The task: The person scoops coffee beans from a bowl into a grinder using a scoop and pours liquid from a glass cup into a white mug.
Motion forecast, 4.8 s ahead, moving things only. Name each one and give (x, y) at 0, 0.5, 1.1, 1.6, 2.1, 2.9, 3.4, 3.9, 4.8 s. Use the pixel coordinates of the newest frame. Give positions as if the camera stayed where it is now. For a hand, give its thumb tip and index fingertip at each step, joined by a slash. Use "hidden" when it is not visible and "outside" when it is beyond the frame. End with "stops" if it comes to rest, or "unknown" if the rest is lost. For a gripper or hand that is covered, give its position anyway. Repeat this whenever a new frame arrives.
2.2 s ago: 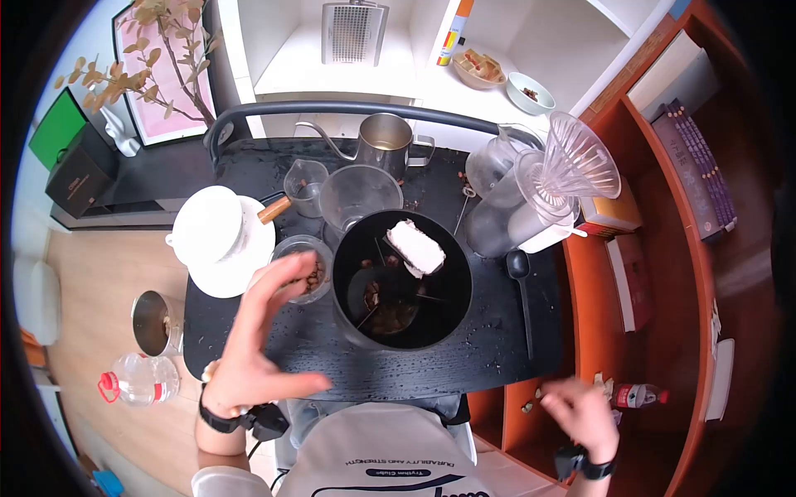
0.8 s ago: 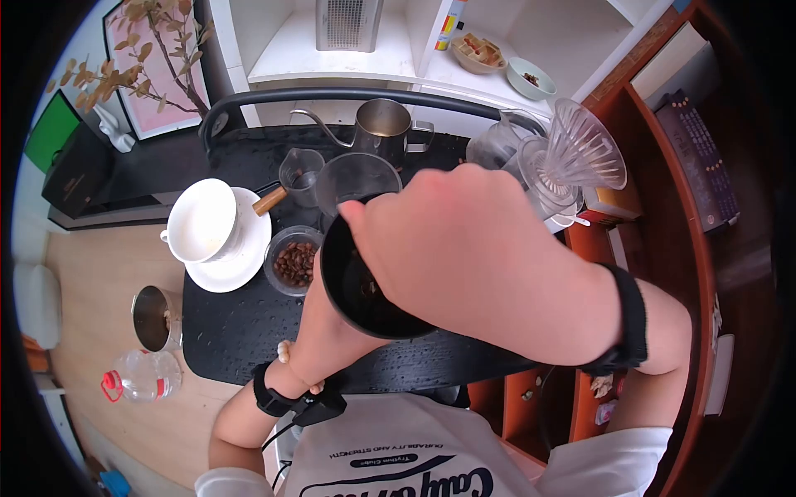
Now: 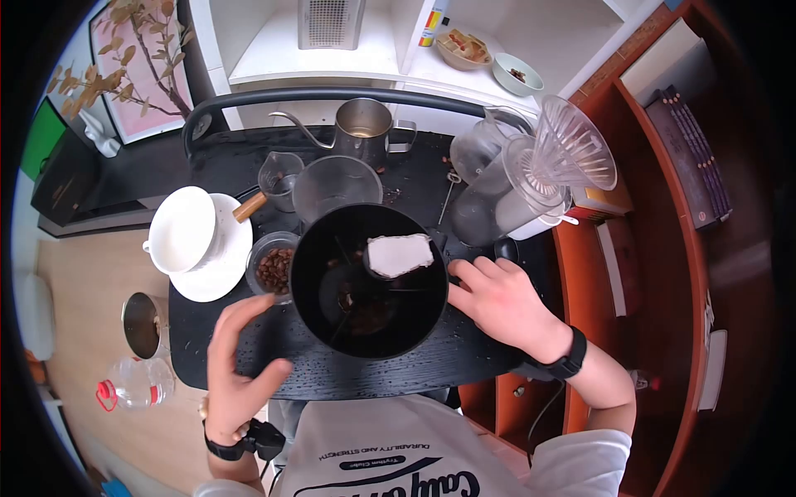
black long-handled scoop: (507, 252) (510, 283) (495, 148) (241, 237) (211, 257) (471, 142) (473, 259) (529, 228) (161, 353)
clear bowl of coffee beans: (275, 267) (275, 267) (275, 267) (278, 271) (228, 266) (241, 291) (248, 294) (259, 292) (158, 323)
left hand: (286, 365)/(266, 306) (261, 369)/(254, 343) (282, 319)/(247, 243) (296, 308)/(248, 236) (265, 306)/(202, 226) (273, 329)/(218, 254) (271, 332)/(224, 255) (287, 326)/(237, 254) (238, 351)/(168, 223)
right hand: (466, 295)/(450, 284) (513, 333)/(526, 335) (661, 278)/(648, 255) (287, 193)/(293, 190) (327, 179)/(299, 184) (630, 154)/(591, 146) (613, 258)/(587, 247) (638, 273)/(612, 262) (535, 364)/(499, 323)

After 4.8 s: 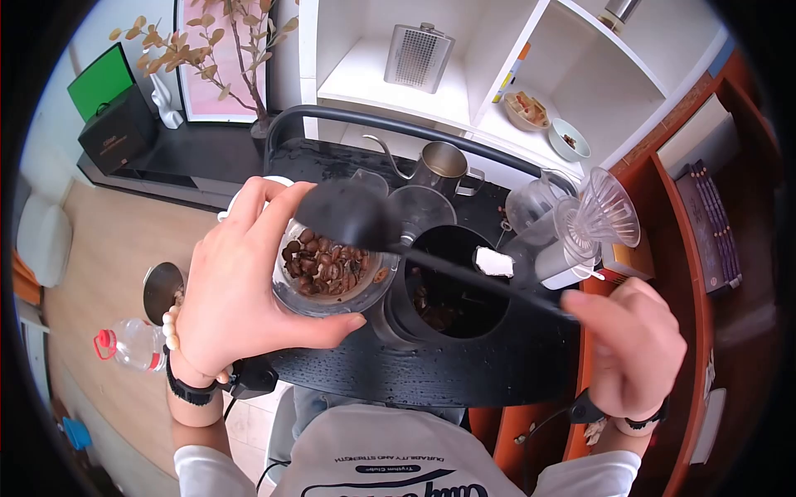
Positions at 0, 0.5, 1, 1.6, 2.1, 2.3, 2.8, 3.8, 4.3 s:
black grinder hopper with crank: (450, 285) (450, 285) (450, 285) (427, 287) (442, 289) (441, 287) (456, 285) (595, 317) (584, 316)
glass grinder jar: (391, 322) (391, 322) (391, 322) hidden hidden hidden hidden (430, 318) (405, 279)
black long-handled scoop: (417, 253) (536, 329) (515, 287) stops
clear bowl of coffee beans: (333, 257) (340, 287) (352, 271) stops
left hand: (339, 316)/(307, 194) (348, 323)/(318, 253) (354, 310)/(331, 236) (431, 335)/(426, 259) (433, 340)/(428, 260) (439, 337)/(431, 262) (435, 343)/(425, 257) (429, 357)/(434, 281) (412, 328)/(395, 228)
right hand: (580, 328)/(564, 294) (568, 367)/(558, 359) (537, 342)/(554, 301) (450, 240)/(483, 264) (471, 280)/(490, 269) (449, 270)/(491, 261) (476, 327)/(502, 184) (607, 366)/(638, 288) (580, 372)/(618, 295)

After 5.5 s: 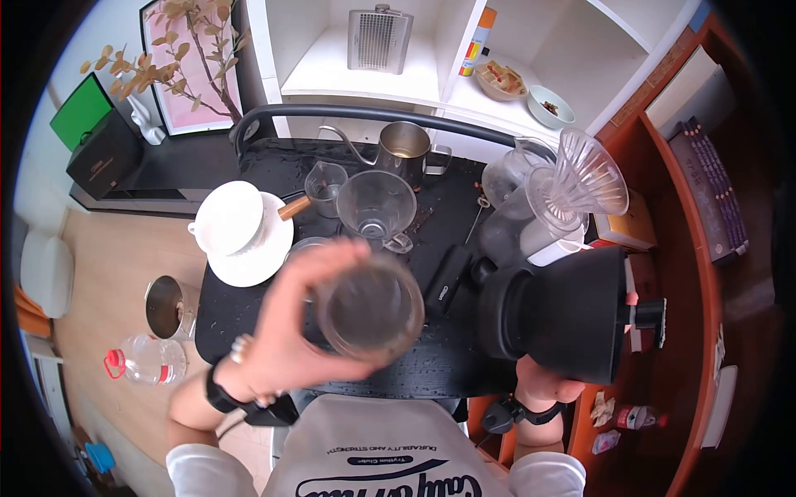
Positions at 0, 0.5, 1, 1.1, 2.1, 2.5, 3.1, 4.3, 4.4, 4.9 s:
black grinder hopper with crank: (562, 314) (427, 296) stops
steel gooseneck kettle: (403, 150) (403, 150) (403, 150) (403, 150) (403, 150) (412, 154) (419, 149) (420, 161) stops
left hand: (368, 358)/(352, 260) (400, 344)/(377, 275) (336, 328)/(331, 291) (295, 322)/(305, 329) (264, 326)/(275, 319) (269, 326)/(280, 325) (281, 336)/(291, 333) (364, 253)/(344, 169) (370, 252)/(348, 166) (378, 236)/(343, 162)
right hand: (489, 398)/(562, 298) (385, 360)/(476, 265) (489, 327)/(506, 293) (513, 324)/(516, 315) (430, 152)/(449, 132) (435, 165)/(434, 186) (446, 188)/(457, 192) (444, 188)/(437, 188) (443, 192)/(440, 185) (439, 199)/(442, 185)

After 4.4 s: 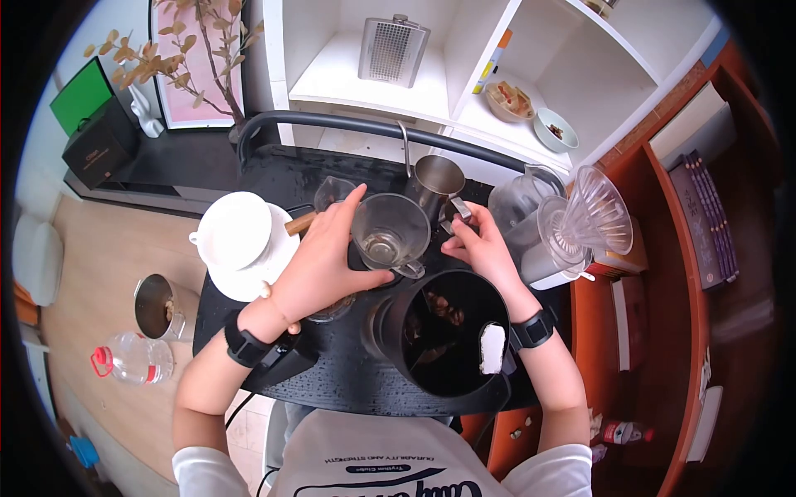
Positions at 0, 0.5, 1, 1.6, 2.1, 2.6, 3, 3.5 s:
steel gooseneck kettle: (437, 185) (434, 182) (428, 190) (426, 190) (426, 188) (430, 178) (405, 161) (404, 172)
clear glass cup with handle: (389, 232) (389, 222) (184, 196) (197, 208) (186, 188) (157, 221) (220, 288) (312, 258)
left hand: (384, 277)/(367, 189) (395, 263)/(363, 185) (200, 248)/(157, 150) (189, 238)/(187, 172) (184, 218)/(204, 186) (185, 253)/(114, 191) (256, 341)/(175, 239) (330, 314)/(281, 206)
right hand: (456, 218)/(452, 209) (452, 225)/(453, 210) (451, 220)/(452, 210) (456, 210)/(454, 211) (458, 210)/(455, 210) (467, 197)/(457, 207) (441, 178)/(433, 188) (450, 190)/(457, 177)

